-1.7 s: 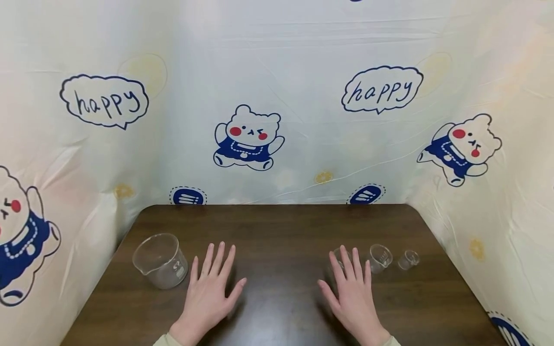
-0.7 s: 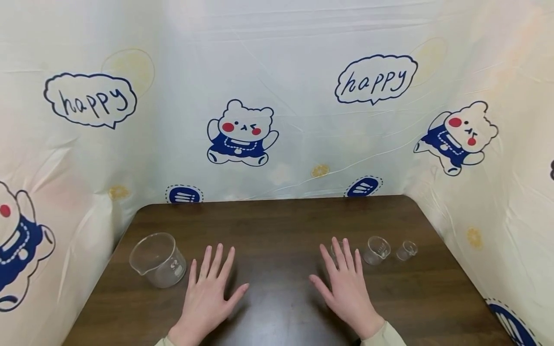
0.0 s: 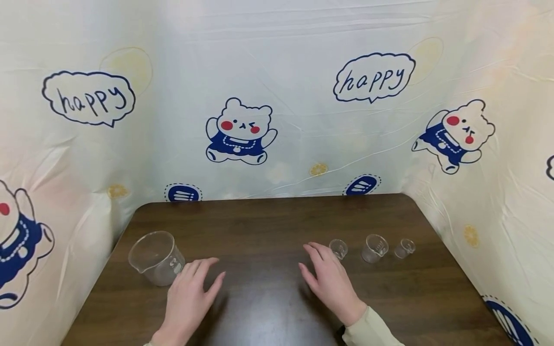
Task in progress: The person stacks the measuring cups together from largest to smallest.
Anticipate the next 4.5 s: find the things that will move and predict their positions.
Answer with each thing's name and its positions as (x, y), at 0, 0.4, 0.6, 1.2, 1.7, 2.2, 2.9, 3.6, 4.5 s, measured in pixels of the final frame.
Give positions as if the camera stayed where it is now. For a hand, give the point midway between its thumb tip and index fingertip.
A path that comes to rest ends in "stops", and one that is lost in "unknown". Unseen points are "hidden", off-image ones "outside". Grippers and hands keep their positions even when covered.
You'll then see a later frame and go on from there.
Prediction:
large glass beaker: (158, 259) (158, 259) (158, 259) (158, 259) (158, 259) (158, 259) (157, 257) (165, 254) (203, 253)
left hand: (212, 268) (190, 282) (177, 286) (130, 284) (125, 268) (129, 261) (136, 259) (146, 256) (185, 254)
right hand: (294, 256) (273, 259) (263, 259) (227, 261) (198, 259) (174, 257) (160, 259) (167, 254) (204, 253)

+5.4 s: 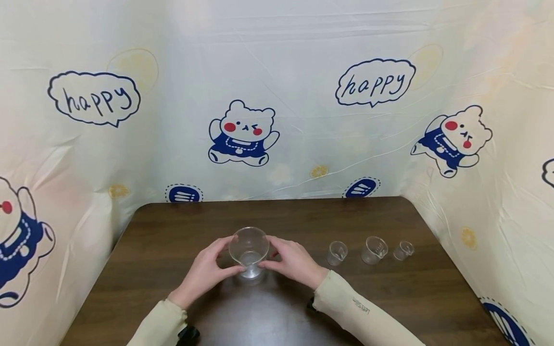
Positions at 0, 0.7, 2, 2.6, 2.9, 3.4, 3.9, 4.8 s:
large glass beaker: (249, 253) (271, 256) stops
left hand: (233, 254) (257, 257) (263, 257) stops
right hand: (251, 254) (273, 256) (275, 258) (290, 255) (301, 250) (334, 232) (358, 232) (370, 242)

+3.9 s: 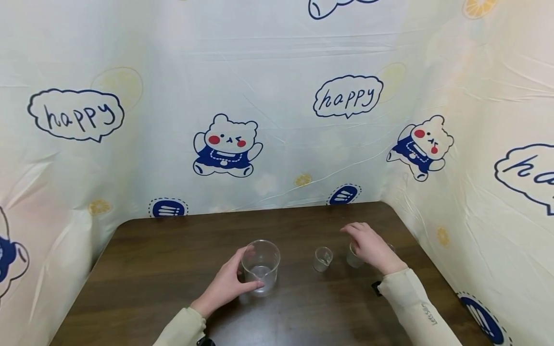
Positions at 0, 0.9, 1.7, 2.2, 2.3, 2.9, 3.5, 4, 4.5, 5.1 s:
medium glass beaker: (355, 257) (355, 257) (355, 257) (359, 255) (359, 255) (358, 251) (351, 247) (337, 245) (326, 242) (317, 243)
right hand: (341, 235) (353, 245) (353, 250) (353, 253) (352, 252) (350, 251) (342, 246) (329, 247) (318, 243) (309, 242)

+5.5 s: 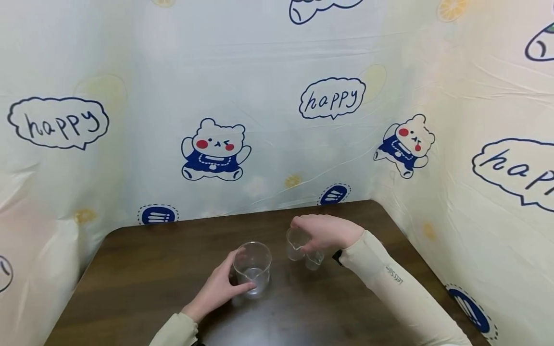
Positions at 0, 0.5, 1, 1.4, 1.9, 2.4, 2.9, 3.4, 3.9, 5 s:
medium glass beaker: (298, 243) (287, 243) (279, 241) (270, 241) (259, 249) (254, 256) (252, 261) (251, 264) (249, 268) (248, 271)
right hand: (289, 241) (278, 242) (269, 242) (260, 243) (249, 249) (245, 258) (244, 261) (242, 265) (240, 268) (239, 269)

